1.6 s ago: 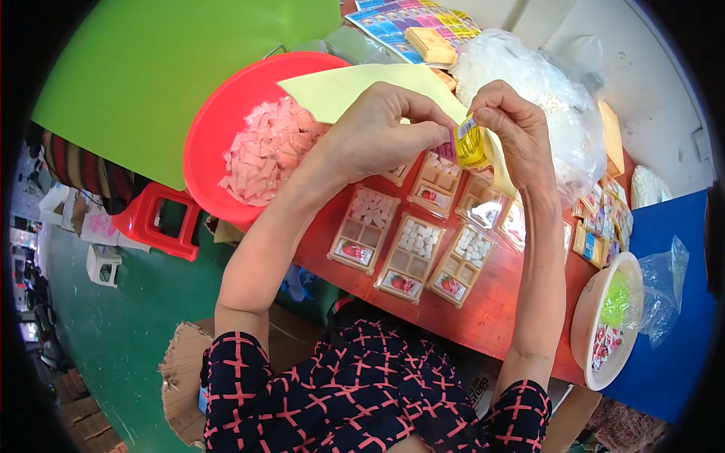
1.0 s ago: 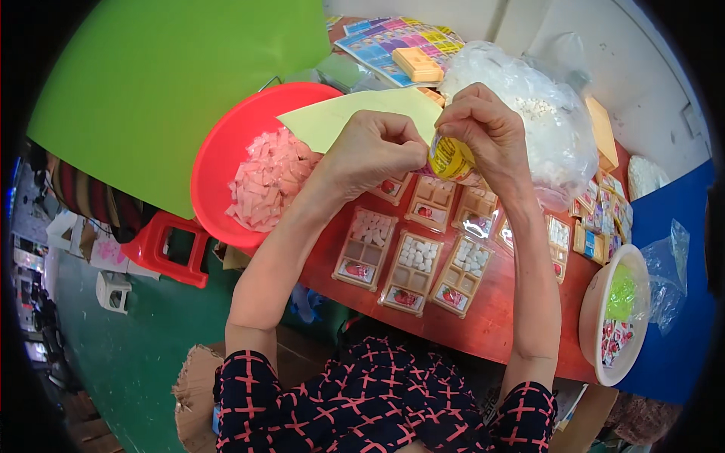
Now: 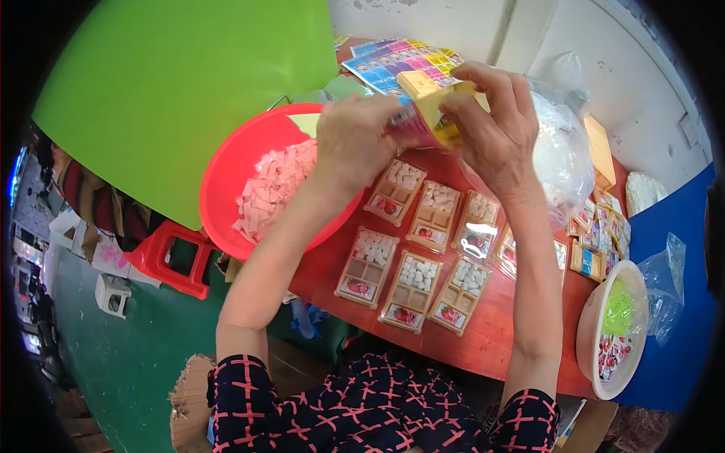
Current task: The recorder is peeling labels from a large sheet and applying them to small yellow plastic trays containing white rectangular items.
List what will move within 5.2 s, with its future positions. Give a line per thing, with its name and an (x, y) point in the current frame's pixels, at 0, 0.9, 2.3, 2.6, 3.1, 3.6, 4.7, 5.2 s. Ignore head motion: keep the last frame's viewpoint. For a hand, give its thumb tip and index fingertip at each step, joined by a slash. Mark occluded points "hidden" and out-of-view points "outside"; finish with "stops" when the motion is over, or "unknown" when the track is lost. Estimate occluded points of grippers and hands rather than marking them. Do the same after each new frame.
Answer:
large label sheet with yellow backing: (397, 119) (394, 90) stops
yellow label strip: (444, 113) (566, 372) (487, 379) (485, 369) (483, 351) (470, 376) (482, 372) (471, 363)
yellow plastic tray of white pieces: (460, 294) (460, 294) (460, 294) (460, 294) (490, 343) (484, 365) (499, 359) (480, 378)
left hand: (409, 126)/(407, 105) (377, 90)/(384, 71) (457, 380)/(461, 342) (467, 353)/(464, 329) (468, 336)/(466, 310) (455, 361)/(465, 335) (470, 363)/(474, 355) (456, 361)/(465, 357)
right hand: (458, 115)/(456, 109) (592, 355)/(587, 345) (527, 383)/(528, 392) (513, 377)/(518, 382) (500, 354)/(511, 366) (486, 381)/(494, 394) (496, 371)/(501, 391) (482, 403)/(493, 397)

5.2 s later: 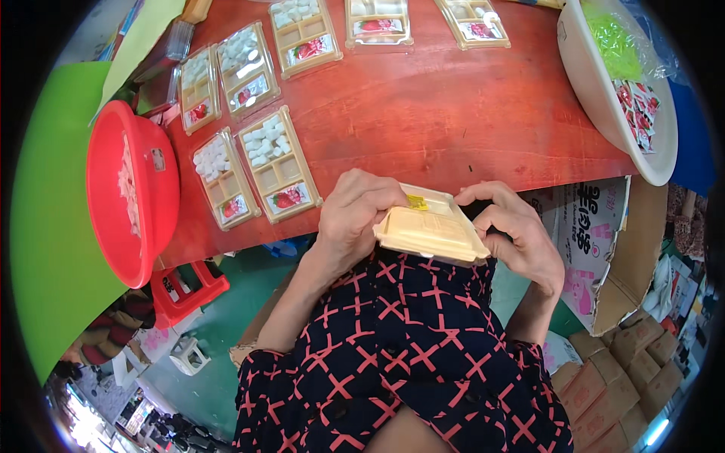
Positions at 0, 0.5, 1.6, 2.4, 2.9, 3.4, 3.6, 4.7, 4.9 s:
large label sheet with yellow backing: (143, 36) (143, 36) (143, 36) (153, 27) (150, 22) (109, 38) (104, 40) (112, 77) (116, 94)
yellow label strip: (417, 203) (446, 227) outside hidden hidden hidden hidden hidden hidden
blue label strip: hidden hidden hidden hidden hidden (95, 61) (93, 68) (146, 41) outside
yellow plastic tray of white pieces: (433, 226) (442, 247) outside hidden hidden hidden hidden hidden hidden
left hand: (395, 211)/(400, 201) (423, 228)/(422, 220) (272, 120)/(247, 89) (103, 117)/(107, 107) (106, 103)/(107, 92) (83, 70)/(79, 60) (82, 75)/(79, 66) (68, 107)/(68, 110) (74, 116)/(75, 117)
right hand: (472, 251)/(484, 237) (452, 220)/(448, 213) outside outside (169, 31)/(161, 27) (101, 53)/(92, 50) (99, 51)/(92, 54) outside outside

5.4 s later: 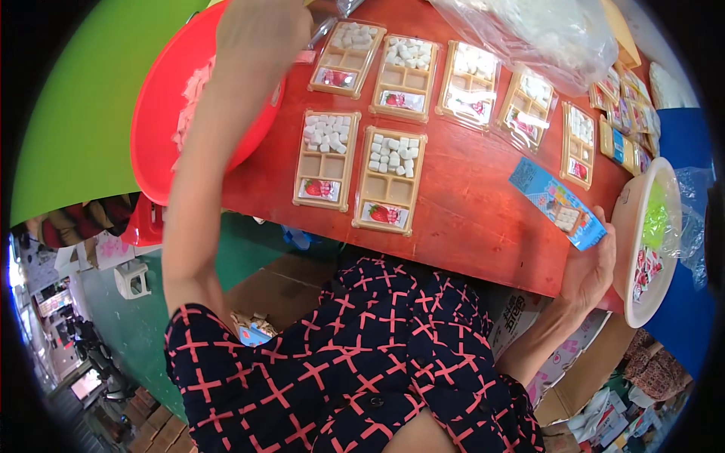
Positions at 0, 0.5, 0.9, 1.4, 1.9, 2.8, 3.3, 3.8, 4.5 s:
blue label strip: (556, 204) (561, 221) (556, 251) (506, 273) (492, 301) (464, 222) (463, 264) (462, 277) (477, 272)
yellow plastic tray of white pieces: (390, 180) (398, 181) (469, 211) (479, 210) (479, 210) (465, 210) (469, 250) (470, 264) (494, 256)
left hand: (305, 4)/outside (385, 185)/(379, 149) (450, 218)/(454, 180) (472, 255)/(455, 196) (456, 275)/(440, 212) (445, 207)/(425, 168) (446, 250)/(442, 211) (448, 262)/(449, 217) (465, 254)/(469, 249)
right hand: (609, 238)/(600, 225) (608, 253)/(601, 243) (609, 276)/(597, 271) (557, 280)/(548, 278) (564, 300)/(547, 300) (488, 223)/(502, 235) (482, 266)/(499, 282) (474, 283)/(484, 307) (488, 279)/(504, 304)

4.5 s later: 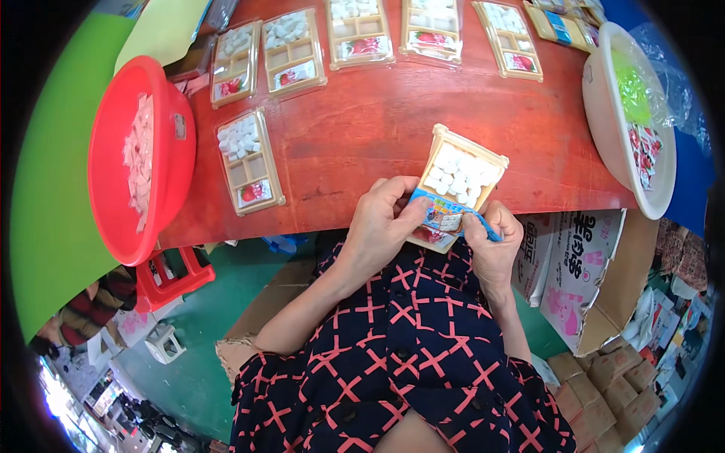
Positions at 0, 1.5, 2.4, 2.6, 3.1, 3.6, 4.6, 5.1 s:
large label sheet with yellow backing: (165, 28) (165, 28) outside hidden hidden hidden outside outside
blue label strip: (445, 213) (462, 101) hidden hidden hidden hidden hidden hidden
yellow plastic tray of white pieces: (453, 189) (473, 84) hidden hidden hidden hidden hidden hidden
left hand: (422, 198)/(428, 192) (400, 156)/(388, 116) (172, 18)/(172, 21) (148, 36)/(153, 31) (137, 28)/(138, 20) (139, 15)/(154, 12) (145, 16)/(158, 15) (143, 5)/outside
right hand: (463, 216)/(491, 239) (477, 99)/(491, 67) outside outside outside outside/(126, 5) outside outside/(121, 8)

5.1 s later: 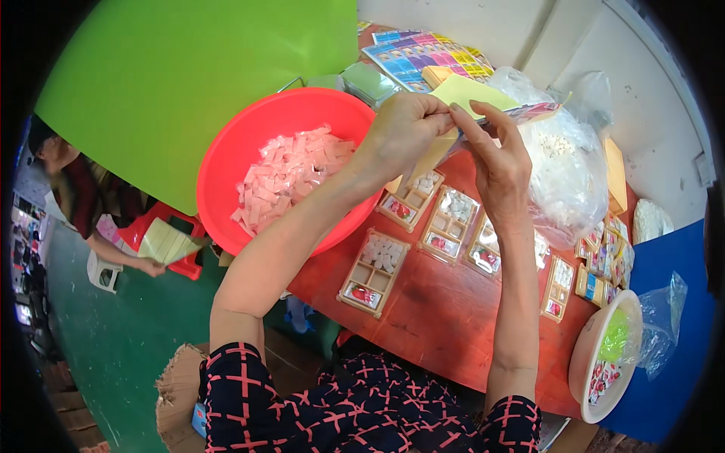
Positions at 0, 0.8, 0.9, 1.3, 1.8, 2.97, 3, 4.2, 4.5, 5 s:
large label sheet with yellow backing: (467, 102) (416, 85) (401, 96) (450, 137) (463, 169) stops
blue label strip: (462, 142) (541, 179) (583, 228) (575, 314) (546, 314) (464, 381) (465, 384) (460, 350) (458, 358) (456, 381)
yellow plastic tray of white pieces: (374, 272) (374, 272) (374, 272) (374, 272) (373, 272) (477, 344) (477, 344) (472, 344) (472, 351) (471, 373)
left hand: (451, 119)/(454, 121) (341, 17)/(337, 17) (312, 9)/(306, 11) (352, 52)/(339, 34) (372, 280)/(378, 244) (450, 373)/(450, 333) (448, 375)/(448, 339) (445, 339)/(434, 332) (444, 349)/(435, 339) (447, 370)/(443, 357)
right hand: (474, 141)/(456, 110) (586, 228)/(591, 224) (599, 276)/(600, 268) (583, 350)/(581, 340) (564, 354)/(561, 348) (505, 400)/(500, 397) (504, 400)/(500, 397) (480, 350)/(495, 362) (477, 360)/(488, 374) (469, 387)/(471, 406)

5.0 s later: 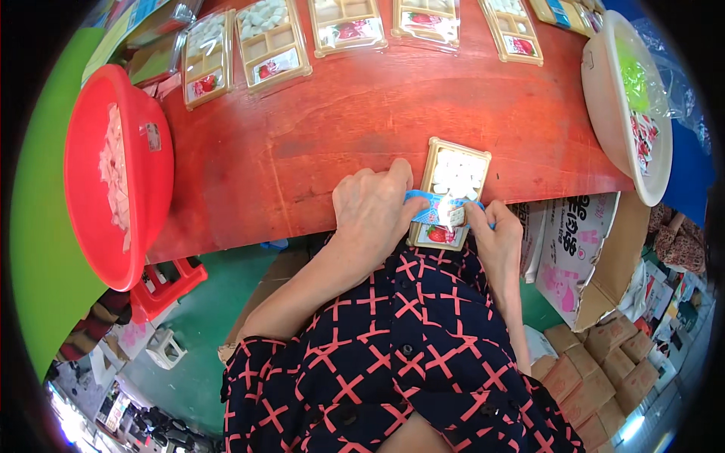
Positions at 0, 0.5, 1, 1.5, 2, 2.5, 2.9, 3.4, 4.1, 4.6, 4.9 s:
large label sheet with yellow backing: (127, 27) (127, 27) (127, 27) (127, 27) (127, 27) (127, 27) (127, 27) outside hidden hidden hidden
blue label strip: (444, 210) (448, 204) (443, 192) (419, 215) (417, 195) outside hidden hidden hidden hidden hidden
yellow plastic tray of white pieces: (450, 195) (463, 193) (452, 169) (441, 243) (436, 224) outside outside outside outside outside hidden
left hand: (419, 203)/(400, 191) (418, 191)/(395, 170) (415, 193)/(411, 179) (401, 220)/(403, 214) (395, 194)/(386, 191) (364, 107)/(335, 52) (113, 26)/(105, 33) (161, 35)/(151, 52) unknown
right hand: (469, 205)/(487, 229) (477, 206)/(505, 230) (460, 187)/(499, 204) (460, 206)/(459, 203) (440, 208)/(415, 171) outside (561, 46)/(558, 34) (534, 98)/(528, 84) (439, 7)/outside unknown

